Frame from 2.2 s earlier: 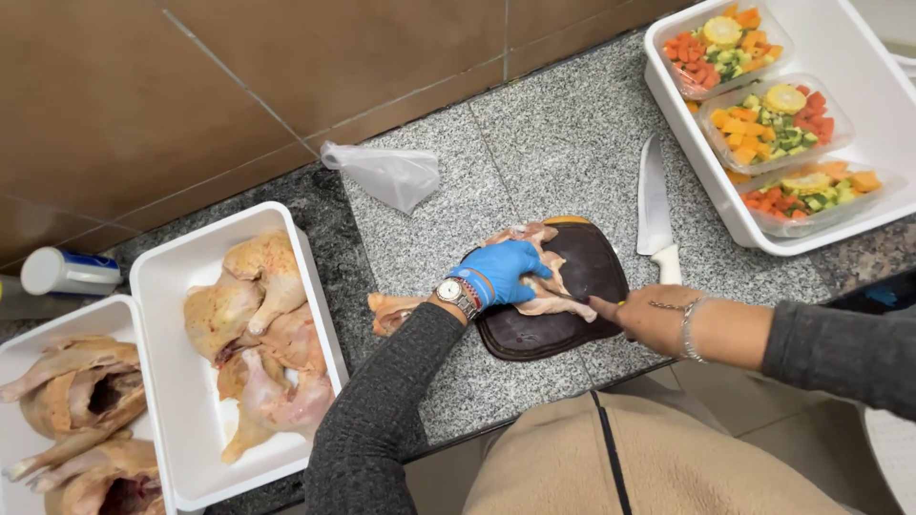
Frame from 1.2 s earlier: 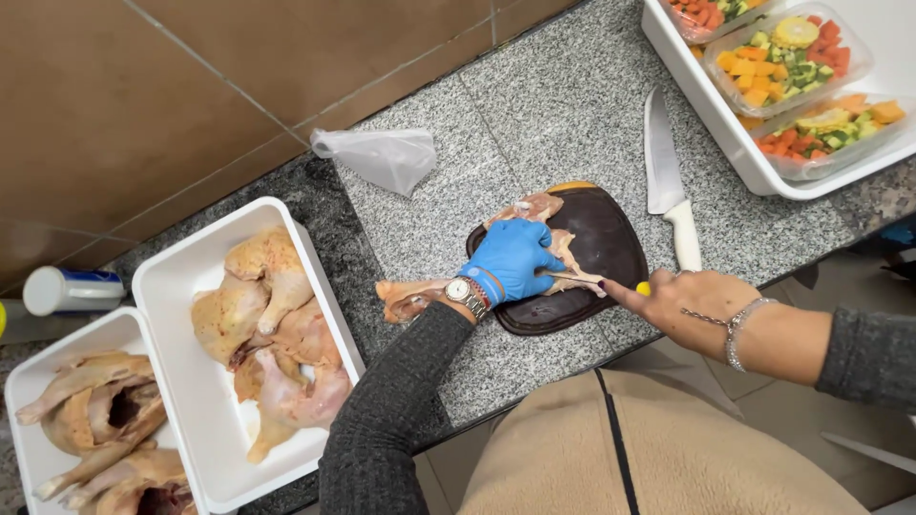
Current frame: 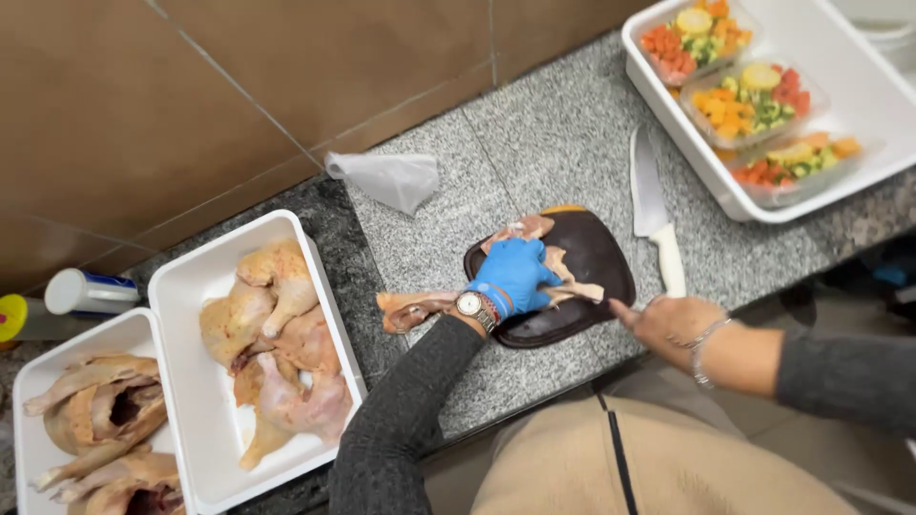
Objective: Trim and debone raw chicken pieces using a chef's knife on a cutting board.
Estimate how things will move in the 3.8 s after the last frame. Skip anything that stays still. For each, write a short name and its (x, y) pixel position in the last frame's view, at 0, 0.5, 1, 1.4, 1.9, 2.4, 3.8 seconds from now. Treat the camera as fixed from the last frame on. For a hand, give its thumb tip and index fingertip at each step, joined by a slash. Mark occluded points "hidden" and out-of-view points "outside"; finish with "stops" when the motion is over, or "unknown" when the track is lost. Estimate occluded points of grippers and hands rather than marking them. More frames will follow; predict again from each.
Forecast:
partly deboned chicken leg: (554, 267) (525, 245) (549, 252) (516, 282) (514, 277) (513, 264) (538, 257)
yellow-handled knife: (630, 312) (722, 350) (714, 297) (667, 314) (639, 318) (603, 310) (648, 251)
left hand: (552, 295)/(554, 278) (585, 294)/(557, 284) (558, 257)/(543, 265) (561, 273)/(556, 272) (558, 275)/(542, 277) (554, 291)/(533, 275) (549, 304)/(540, 281)
right hand: (657, 320)/(611, 294) (752, 366)/(747, 348) (727, 330)/(738, 317) (694, 345)/(697, 348) (654, 338)/(671, 345) (616, 331)/(628, 323) (679, 273)/(621, 248)

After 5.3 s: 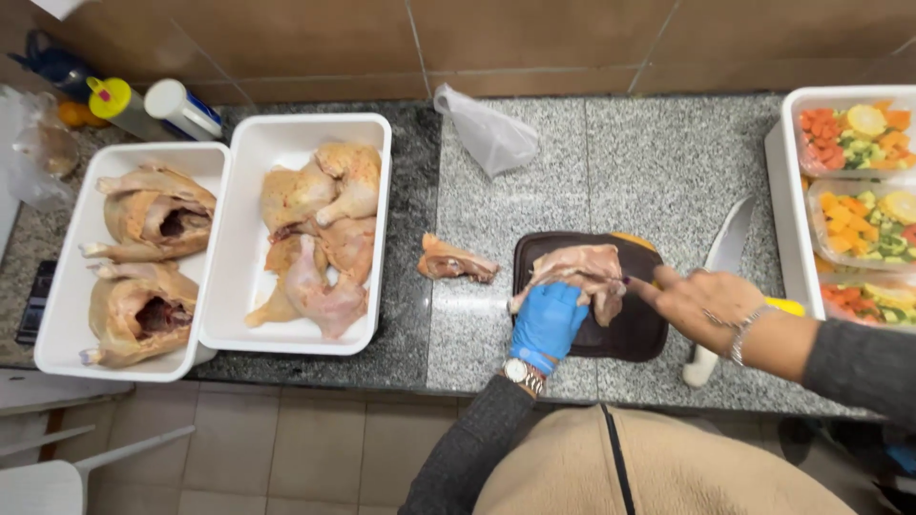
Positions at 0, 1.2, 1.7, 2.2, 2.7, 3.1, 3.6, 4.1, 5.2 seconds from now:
partly deboned chicken leg: (581, 272) (579, 275) (590, 267) (599, 274) (607, 269) (584, 278) (579, 281) (576, 275) (578, 288)
yellow-handled knife: (661, 290) (661, 290) (722, 303) (694, 307) (697, 325) (724, 324) (683, 305) (673, 297) (687, 288)
left hand: (584, 302)/(577, 294) (584, 310)/(569, 297) (595, 306)/(603, 290) (596, 315)/(608, 304) (614, 296)/(608, 293) (608, 262)/(614, 246) (601, 265)/(613, 257) (601, 253)/(611, 249) (588, 257)/(592, 254)
right hand: (670, 301)/(626, 274) (679, 301)/(633, 281) (732, 330)/(721, 296) (699, 328)/(687, 301) (702, 339)/(698, 322) (732, 361)/(706, 320) (694, 334)/(666, 299) (688, 330)/(658, 285) (688, 298)/(659, 290)

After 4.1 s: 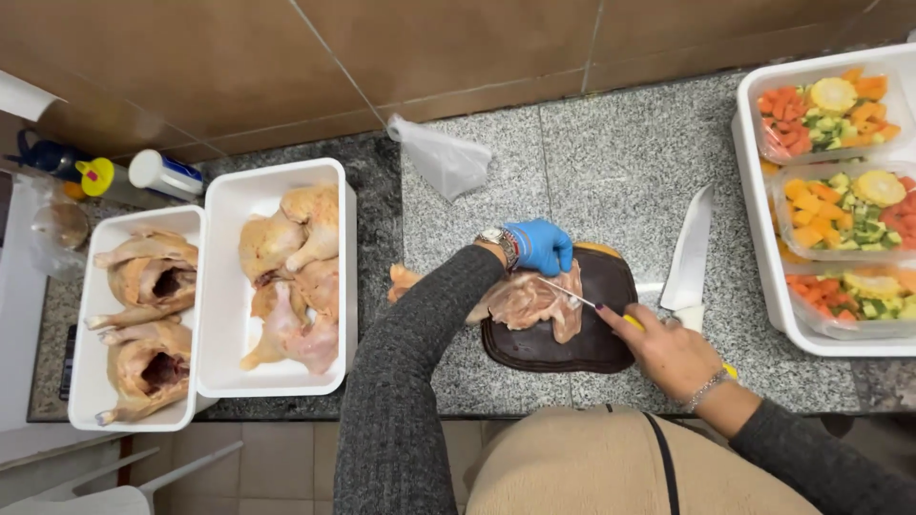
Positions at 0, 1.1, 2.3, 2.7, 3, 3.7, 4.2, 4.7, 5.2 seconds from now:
partly deboned chicken leg: (532, 298) (534, 311) (531, 296) (524, 319) (524, 324) (541, 304) (535, 312) (538, 310) (549, 309)
yellow-handled knife: (620, 316) (617, 312) (589, 334) (643, 395) (654, 390) (633, 364) (593, 359) (579, 345) (580, 339)
left hand: (554, 274)/(565, 268) (541, 279)/(545, 276) (536, 284)/(546, 278) (540, 297)/(539, 290) (550, 298)/(535, 294) (548, 276)/(538, 273) (543, 281)/(529, 277) (542, 288)/(531, 277) (549, 281)/(544, 266)
right hand: (638, 349)/(602, 306) (617, 323)/(594, 315) (582, 351)/(578, 323) (660, 428)/(625, 365) (677, 403)/(676, 387) (635, 400)/(657, 393) (588, 380)/(618, 387) (572, 373)/(602, 368) (576, 362)/(606, 358)

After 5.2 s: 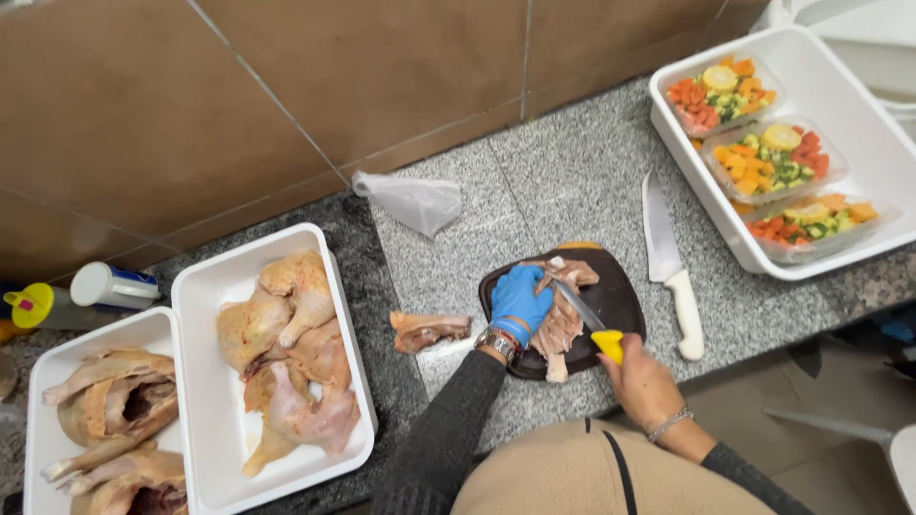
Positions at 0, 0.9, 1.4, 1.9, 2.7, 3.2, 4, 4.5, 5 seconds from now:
partly deboned chicken leg: (560, 315) (564, 313) (557, 312) (559, 319) (562, 326) (551, 337) (571, 315) (566, 311) (559, 307)
yellow-handled knife: (600, 332) (600, 324) (688, 272) (675, 319) (612, 306) (607, 354) (740, 313) (628, 311) (614, 301)
left hand: (552, 288)/(542, 277) (552, 289)/(545, 276) (546, 284)/(551, 262) (578, 277)/(576, 264) (555, 291)/(553, 275) (575, 296)/(556, 278) (563, 292)/(572, 288) (570, 349)/(547, 334) (565, 343)/(549, 345)
right hand: (604, 354)/(629, 342) (596, 337)/(617, 333) (675, 295)/(712, 285) (685, 340)/(679, 322) (620, 319)/(586, 297) (616, 370)/(593, 337) (760, 336)/(728, 296) (655, 329)/(613, 307) (630, 316)/(596, 310)

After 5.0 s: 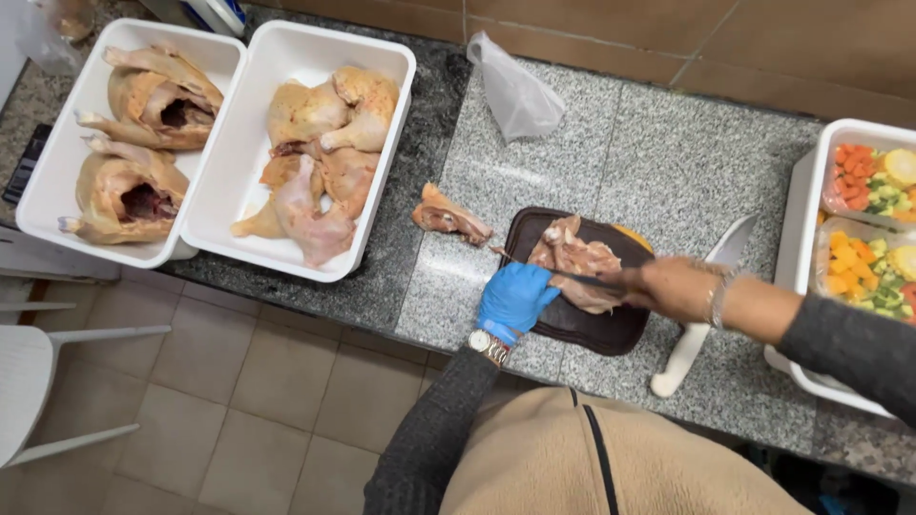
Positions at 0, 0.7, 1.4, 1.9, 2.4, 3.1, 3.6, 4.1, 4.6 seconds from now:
partly deboned chicken leg: (577, 263) (582, 275) (582, 279) (596, 282) (585, 270) stops
yellow-handled knife: (630, 288) (708, 341) (678, 315) (674, 332) (603, 312) (720, 327) (687, 314) (697, 320) (773, 342)
left hand: (558, 295)/(544, 287) (555, 320)/(565, 309) (592, 342)/(606, 317) (568, 315)/(569, 297) (567, 305)/(553, 300) (599, 346)/(595, 325) (621, 345)/(617, 316) (616, 339)/(607, 325) (582, 243)/(562, 241)
right hand: (634, 309)/(607, 285) (712, 361)/(673, 319) (718, 335)/(657, 311) (685, 369)/(651, 319) (637, 350)/(599, 306) (743, 366)/(696, 319) (728, 333)/(661, 309) (745, 346)/(681, 312) (776, 369)/(786, 324)

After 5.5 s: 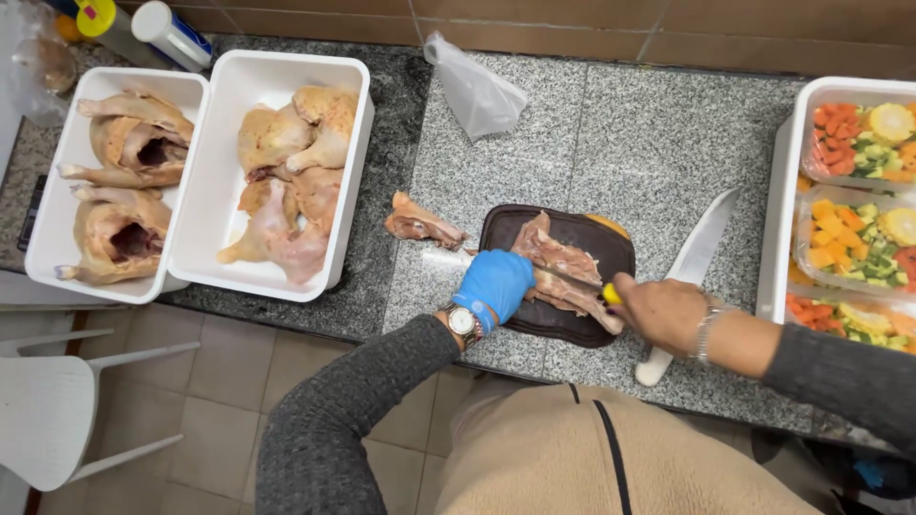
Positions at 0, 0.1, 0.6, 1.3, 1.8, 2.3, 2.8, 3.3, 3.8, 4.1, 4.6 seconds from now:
yellow-handled knife: (605, 292) (639, 311) (713, 363) outside outside (586, 492) outside outside (655, 344) (714, 200) (661, 202)
honing steel: hidden hidden hidden hidden hidden hidden (500, 493) outside (542, 326) (520, 279) (562, 253)
left hand: (518, 282)/(511, 280) (518, 279)/(506, 279) (577, 301)/(569, 257) (573, 468)/(569, 464) (537, 423)/(538, 420) (528, 403)/(531, 397) (451, 489)/(452, 483) outside (495, 383)/(499, 379) (460, 339)/(465, 333) (507, 320)/(506, 309)
right hand: (616, 311)/(636, 297) (649, 329)/(672, 318) (719, 391)/(709, 401) outside outside (589, 498)/(575, 511) outside outside (643, 345)/(648, 347) (668, 222)/(718, 224) (675, 213)/(657, 226)

